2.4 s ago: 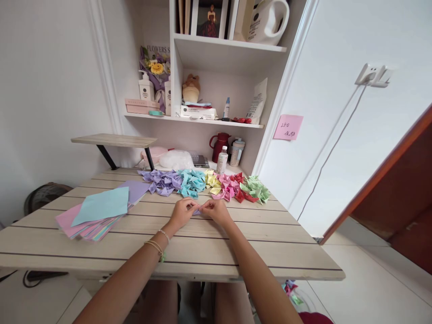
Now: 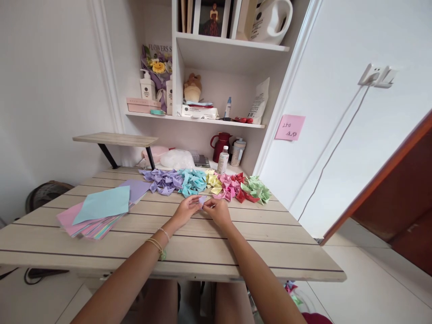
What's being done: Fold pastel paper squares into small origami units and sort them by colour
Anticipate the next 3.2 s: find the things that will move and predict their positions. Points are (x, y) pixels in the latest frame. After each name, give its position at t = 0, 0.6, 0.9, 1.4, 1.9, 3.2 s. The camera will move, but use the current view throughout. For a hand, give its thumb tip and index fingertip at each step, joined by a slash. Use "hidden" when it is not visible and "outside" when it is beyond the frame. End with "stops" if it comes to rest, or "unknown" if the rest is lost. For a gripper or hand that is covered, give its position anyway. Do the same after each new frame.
left hand: (203, 206)/(202, 198) (203, 208)/(203, 202) (203, 205)/(200, 205) (203, 206)/(201, 201) (204, 208)/(202, 202) (194, 197)/(193, 196)

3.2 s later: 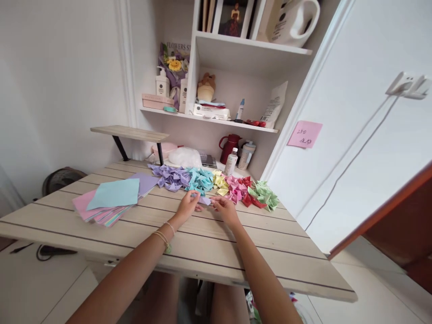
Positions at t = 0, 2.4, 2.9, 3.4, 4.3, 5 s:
light blue paper square: (115, 193) (202, 208) (210, 199) (202, 190) (207, 199) (204, 196)
right hand: (212, 201)/(210, 201) (221, 194)/(225, 200) (222, 197)/(219, 195) (218, 205)/(211, 196) (212, 202)/(210, 200) (210, 200)/(211, 193)

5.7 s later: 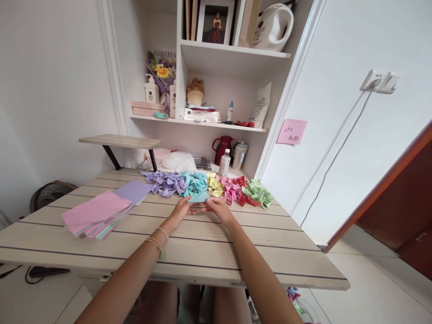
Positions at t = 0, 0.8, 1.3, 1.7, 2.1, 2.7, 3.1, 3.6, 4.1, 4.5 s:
light blue paper square: (198, 198) (201, 205) (202, 212) (200, 209) (203, 209) (205, 204) (199, 206) (198, 206) (197, 205) (200, 208)
left hand: (197, 202)/(199, 201) (202, 207)/(195, 189) (204, 212)/(197, 193) (199, 210)/(201, 203) (198, 208)/(201, 200) (200, 204)/(199, 203) (196, 201)/(193, 202) (199, 207)/(197, 202) (197, 201)/(196, 200) (200, 204)/(196, 205)
right hand: (208, 201)/(204, 204) (205, 203)/(207, 198) (201, 206)/(198, 201) (204, 209)/(198, 199) (206, 206)/(205, 200) (211, 198)/(210, 199) (204, 211)/(203, 201) (203, 205)/(202, 207) (202, 205)/(202, 213) (202, 207)/(206, 216)

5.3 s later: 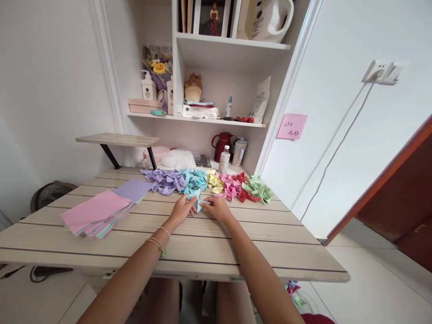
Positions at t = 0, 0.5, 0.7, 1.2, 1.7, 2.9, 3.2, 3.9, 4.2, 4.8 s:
left hand: (198, 198)/(195, 202) (200, 202)/(196, 203) (201, 204)/(197, 203) (202, 206)/(198, 206) (203, 207)/(199, 207) (202, 208)/(199, 207) (202, 207)/(196, 208) (203, 208)/(200, 207) (201, 204)/(197, 207) (201, 202)/(197, 204)
right hand: (201, 205)/(202, 207) (201, 203)/(201, 205) (201, 204)/(200, 205) (202, 202)/(204, 207) (205, 199)/(208, 202) (201, 204)/(202, 192) (201, 203)/(204, 204) (202, 201)/(207, 205) (203, 203)/(206, 207) (201, 206)/(204, 211)

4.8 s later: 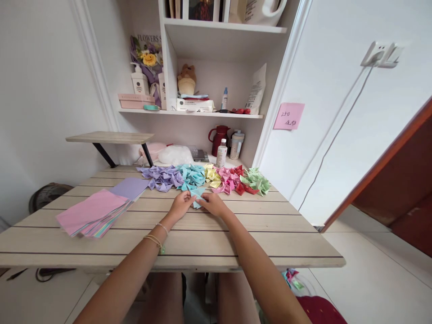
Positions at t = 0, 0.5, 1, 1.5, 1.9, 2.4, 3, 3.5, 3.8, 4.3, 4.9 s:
light blue paper square: (197, 196) (196, 193) (198, 192) (198, 194) (200, 201) (200, 205) (197, 202) (198, 197) (193, 194) (196, 194) (198, 192)
left hand: (198, 197)/(194, 199) (196, 199)/(193, 191) (200, 199)/(197, 192) (199, 198)/(196, 199) (199, 198)/(198, 201) (201, 201)/(195, 206) (197, 197)/(195, 197) (195, 195)/(193, 194) (193, 193)/(191, 188) (194, 194)/(190, 188) (195, 195)/(191, 192)
right hand: (198, 201)/(201, 206) (200, 197)/(202, 201) (203, 198)/(204, 200) (199, 200)/(201, 203) (200, 196)/(200, 197) (201, 196)/(201, 198) (203, 191)/(200, 193) (205, 187)/(200, 194) (197, 200)/(196, 198) (201, 192)/(199, 191) (203, 191)/(203, 191)

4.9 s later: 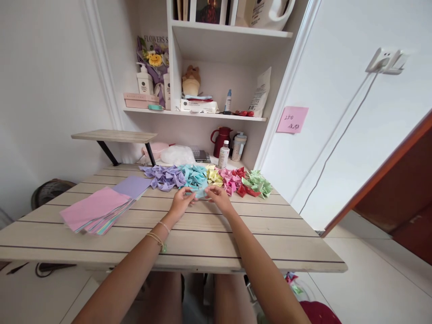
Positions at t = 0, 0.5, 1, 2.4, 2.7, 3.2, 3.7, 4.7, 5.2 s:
light blue paper square: (200, 193) (199, 192) (199, 193) (197, 197) (197, 197) (196, 198) stops
right hand: (206, 191)/(206, 191) (201, 197)/(199, 191) (202, 198)/(201, 202) (202, 199)/(197, 202) (203, 201)/(196, 201) (203, 201)/(196, 201) (204, 204)/(195, 200) (202, 204)/(199, 205) (203, 202)/(201, 202)

